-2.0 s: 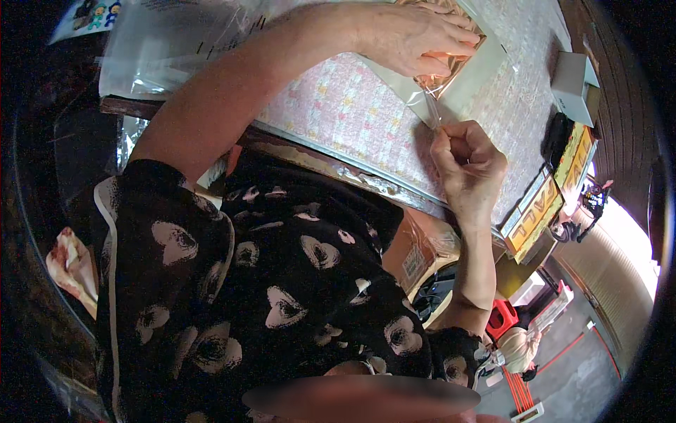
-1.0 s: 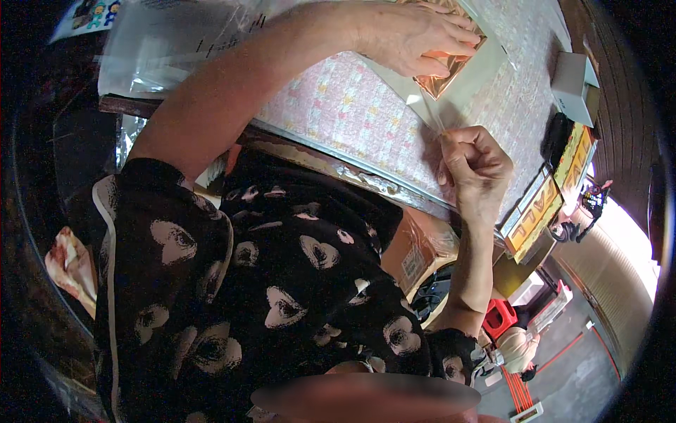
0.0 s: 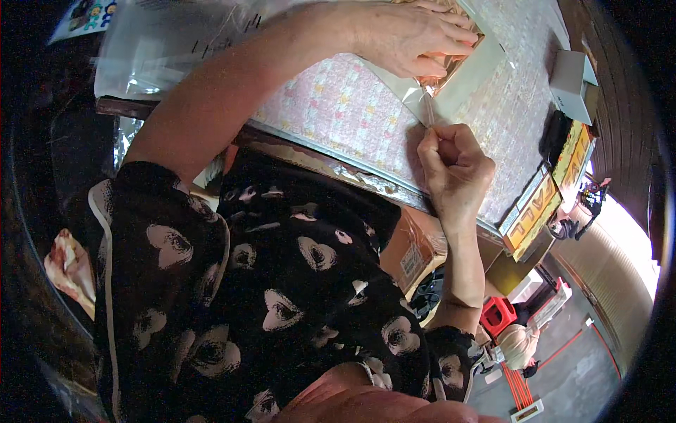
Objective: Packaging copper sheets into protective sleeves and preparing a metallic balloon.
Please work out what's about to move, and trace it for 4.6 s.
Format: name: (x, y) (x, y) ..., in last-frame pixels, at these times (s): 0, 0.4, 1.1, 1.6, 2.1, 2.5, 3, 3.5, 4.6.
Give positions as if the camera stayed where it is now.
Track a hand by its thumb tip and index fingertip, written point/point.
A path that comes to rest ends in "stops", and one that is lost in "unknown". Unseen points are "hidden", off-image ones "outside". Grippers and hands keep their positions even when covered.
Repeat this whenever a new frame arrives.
right hand: (428, 134)/(430, 137) (443, 136)/(441, 140) (443, 132)/(442, 139) (437, 130)/(438, 136) (445, 136)/(444, 141) (442, 134)/(440, 140) (436, 129)/(435, 134) (433, 127)/(433, 134) (461, 84)/(467, 62)

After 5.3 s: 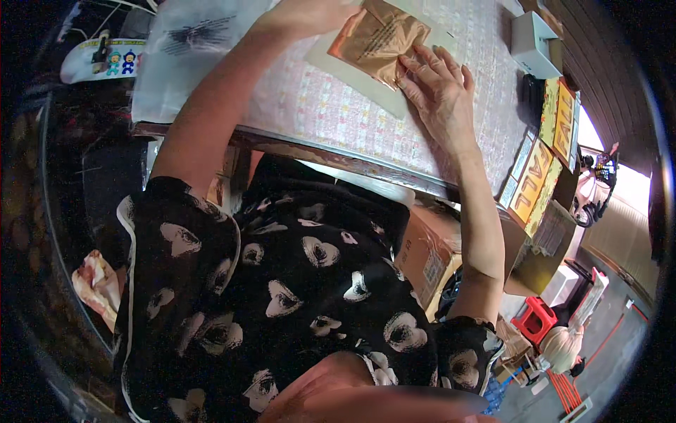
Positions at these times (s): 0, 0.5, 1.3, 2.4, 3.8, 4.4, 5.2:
clear sleeve with folded copper foil and backing card: (378, 44) (391, 49) (399, 30) (398, 28) (408, 35) (409, 37) outside
left hand: (359, 7)/outside (366, 36)/(342, 11) (363, 8)/(382, 8) (360, 8)/(383, 4) (377, 19)/(393, 11) (385, 23)/(401, 19) outside
right hand: (406, 81)/(409, 59) (452, 81)/(455, 73) (477, 66)/(479, 49) (470, 67)/(469, 53) (449, 76)/(451, 75) (442, 84)/(439, 83) (470, 64)/(458, 55)

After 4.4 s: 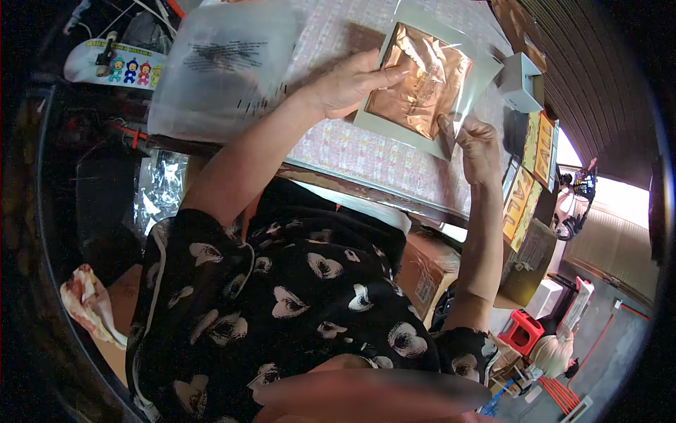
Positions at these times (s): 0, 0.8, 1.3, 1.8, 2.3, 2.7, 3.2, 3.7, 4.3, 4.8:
clear sleeve with folded copper foil and backing card: (419, 81) (398, 45) (401, 102) (393, 118) (392, 118) (390, 122) (389, 122) (399, 96) (390, 99) (387, 101)
left hand: (403, 70)/(414, 64) (382, 43)/(391, 39) (346, 15)/(368, 26) (377, 23)/(395, 40) (381, 30)/(396, 46) (389, 40)/(404, 53) (396, 60)/(408, 54) (368, 27)/(383, 26) (373, 33)/(382, 32) (358, 69)/(372, 52)
right hand: (443, 122)/(440, 121) (469, 107)/(458, 98) (474, 111)/(469, 104) (469, 98)/(457, 92) (466, 97)/(461, 94) (416, 60)/(415, 40) (415, 57)/(415, 43) (584, 161)/(582, 150) (421, 249)/(423, 234) (458, 264)/(462, 260)

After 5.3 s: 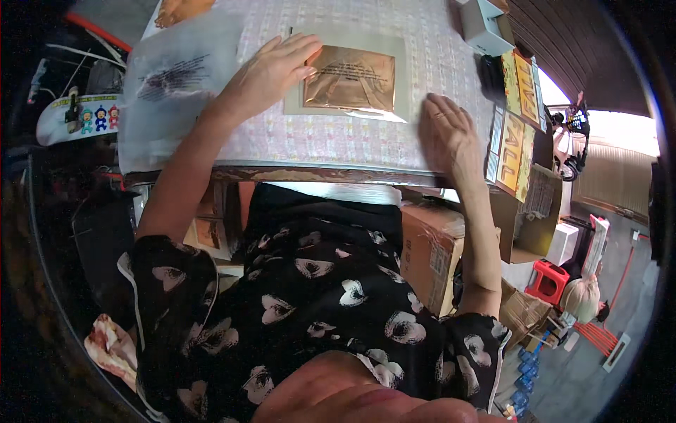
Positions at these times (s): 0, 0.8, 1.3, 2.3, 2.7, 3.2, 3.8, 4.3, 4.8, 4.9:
clear sleeve with folded copper foil and backing card: (349, 78) (348, 83) (348, 83) (350, 84) (342, 81) (346, 81) (353, 83) (360, 86) (162, 196) (156, 211)
left hand: (311, 71)/(318, 43) (317, 77)/(323, 51) (306, 31)/(312, 15) (301, 41)/(318, 31) (301, 47)/(319, 33) (290, 44)/(313, 31) (381, 48)/(356, 34) (276, 44)/(271, 54) (141, 249)/(144, 243) (156, 260)/(158, 256)
right hand: (440, 126)/(432, 100) (399, 70)/(395, 59) (390, 55)/(408, 28) (407, 54)/(405, 50) (359, 58)/(359, 30) (387, 71)/(400, 40) (408, 45)/(408, 39) (428, 27)/(421, 30) (316, 95)/(302, 91) (325, 105)/(311, 99)

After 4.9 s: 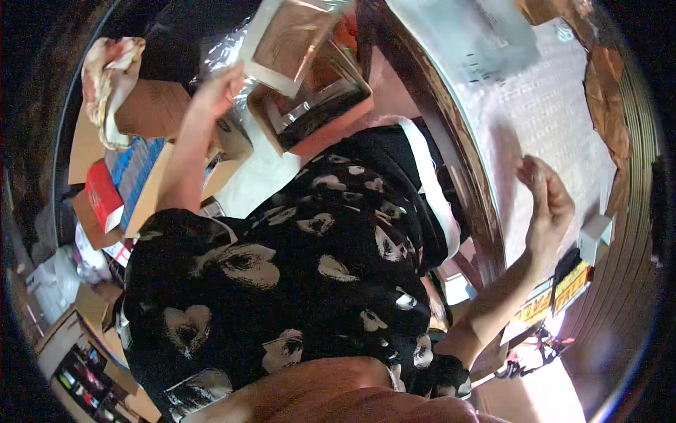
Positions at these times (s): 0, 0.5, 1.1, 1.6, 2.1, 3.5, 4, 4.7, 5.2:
clear sleeve with folded copper foil and backing card: (293, 38) (327, 90) hidden hidden hidden hidden hidden hidden hidden
copper foil letter A balloon: hidden hidden (615, 119) (610, 122) (606, 123) (587, 159) (572, 164) (591, 120) (591, 120)
left hand: (239, 65)/(244, 65) (304, 106)/(304, 107) outside (586, 99)/(588, 99) (594, 105)/(590, 98) (562, 92)/(551, 88) (548, 58)/(538, 52) (500, 1)/outside outside
right hand: (538, 174)/(530, 157) (533, 230)/(527, 219) (566, 203)/(562, 196) (585, 121)/(592, 119) (592, 123)/(599, 122) (546, 201)/(546, 195) (531, 151)/(556, 135) (559, 79)/(563, 62) (534, 16)/(530, 20)

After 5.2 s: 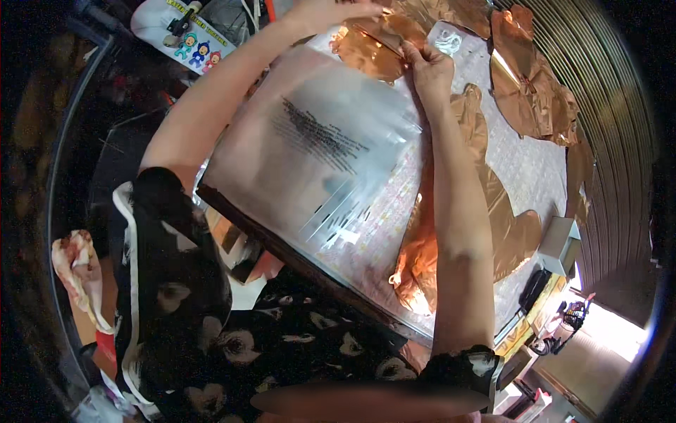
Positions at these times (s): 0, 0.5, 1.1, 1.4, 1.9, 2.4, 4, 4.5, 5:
copper foil letter A balloon: (481, 206) (481, 206) (481, 206) (481, 206) (481, 206) (481, 206) (481, 206) (491, 255) (444, 279)
curved copper foil letter balloon: (386, 30) (384, 36) (380, 35) (373, 31) (386, 28) (386, 31) (489, 22) (641, 192) (489, 228)
left hand: (368, 17)/(361, 17) (357, 51)/(358, 43) (380, 6)/(377, 14) (381, 9)/(380, 9) (374, 36)/(364, 25) (374, 19)/(366, 27) (423, 27)/(424, 14) (473, 122)/(479, 110) (486, 141)/(476, 122)
right hand: (403, 44)/(403, 52) (405, 42)/(406, 54) (404, 40)/(399, 40) (400, 42)/(401, 38) (393, 40)/(396, 39) (391, 43)/(393, 46) (530, 9)/(523, 3) (637, 239)/(645, 222) (462, 279)/(465, 268)

